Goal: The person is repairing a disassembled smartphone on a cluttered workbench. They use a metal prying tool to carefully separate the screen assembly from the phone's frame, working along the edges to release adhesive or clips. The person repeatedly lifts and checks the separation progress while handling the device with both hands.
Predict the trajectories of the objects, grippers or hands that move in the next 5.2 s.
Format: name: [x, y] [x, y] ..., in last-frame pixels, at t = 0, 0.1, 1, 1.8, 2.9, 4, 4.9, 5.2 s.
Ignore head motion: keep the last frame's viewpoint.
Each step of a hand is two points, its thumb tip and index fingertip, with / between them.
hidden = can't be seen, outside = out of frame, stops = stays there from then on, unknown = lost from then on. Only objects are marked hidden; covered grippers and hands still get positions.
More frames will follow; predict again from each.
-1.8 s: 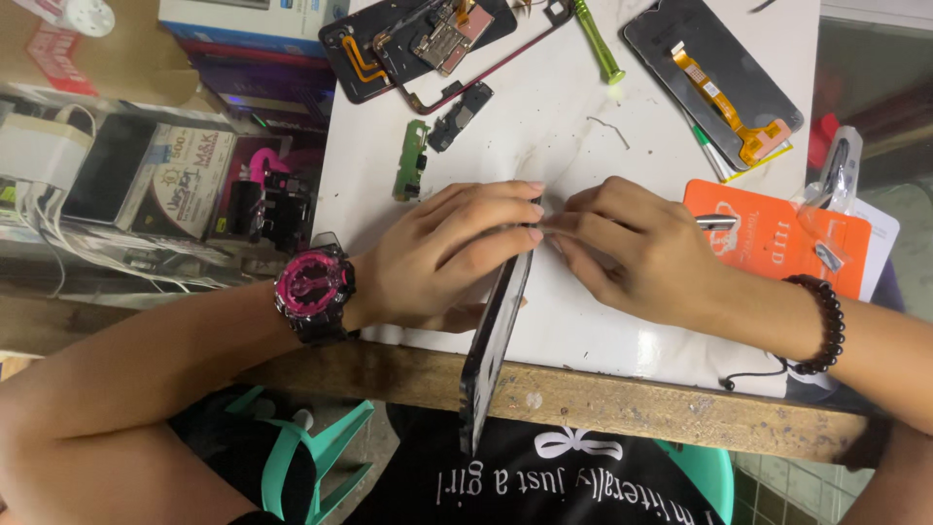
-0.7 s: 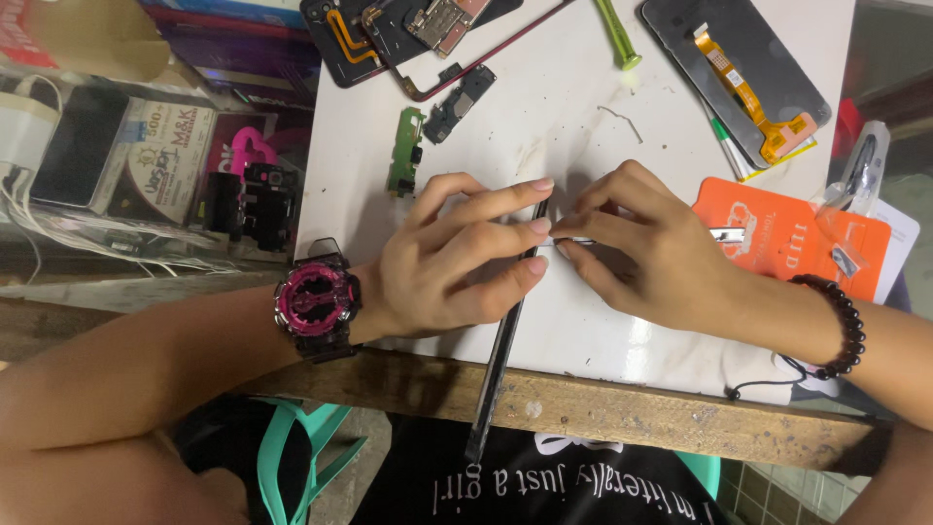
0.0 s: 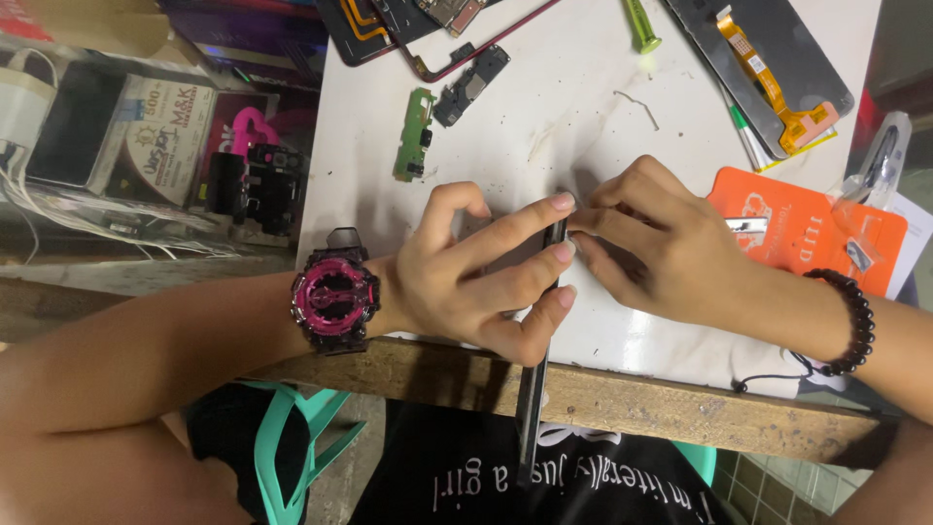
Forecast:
right hand: [581, 243]/[576, 224] [580, 250]/[579, 222] [566, 256]/[575, 222] [574, 258]/[580, 226] [576, 246]/[577, 227] [562, 249]/[577, 221] [575, 245]/[578, 220] [565, 250]/[579, 222]

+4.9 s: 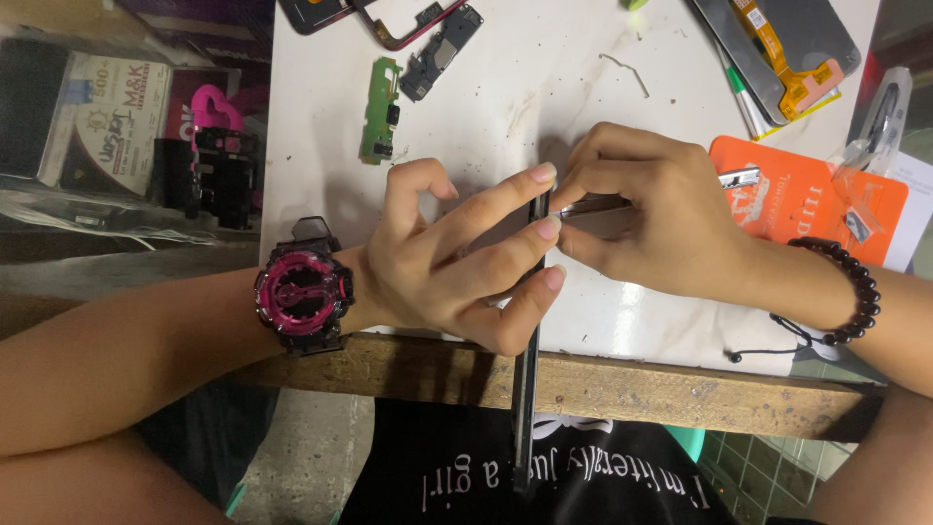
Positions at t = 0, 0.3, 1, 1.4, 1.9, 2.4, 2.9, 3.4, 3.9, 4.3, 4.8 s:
right hand: [558, 228]/[560, 201] [547, 233]/[561, 203] [560, 231]/[563, 201] [562, 225]/[565, 207] [554, 229]/[560, 210] [555, 221]/[562, 209] [554, 235]/[568, 222] [559, 224]/[569, 215] [558, 227]/[565, 217] [561, 225]/[571, 211] [565, 225]/[572, 212]

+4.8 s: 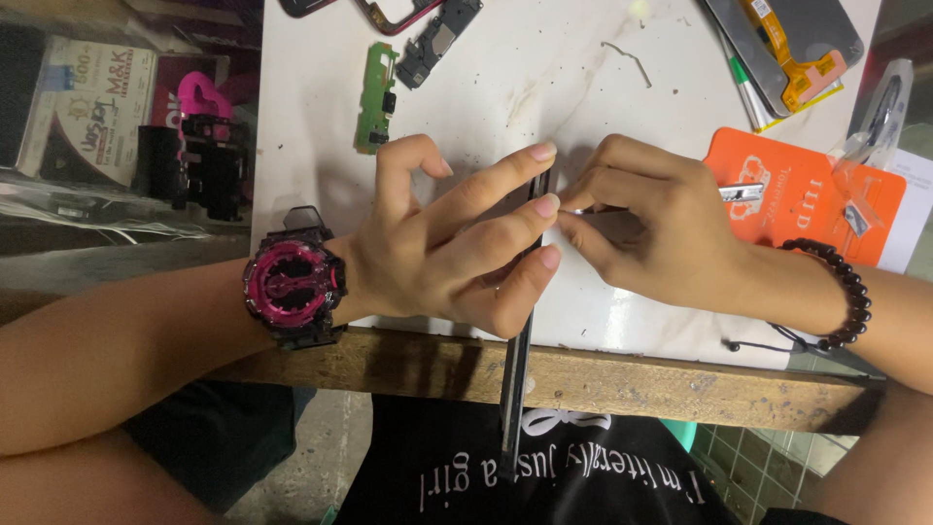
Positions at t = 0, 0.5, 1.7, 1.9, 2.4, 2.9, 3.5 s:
silver metal prying blade tool: [656, 201] [658, 200] [652, 207] [657, 204] [653, 213] [648, 221] [651, 222]
right hand: [566, 219]/[572, 206] [569, 215]/[572, 203] [562, 231]/[562, 217] [563, 217]/[570, 207] [559, 241]/[558, 227] [553, 248]/[558, 234] [560, 250]/[564, 237]

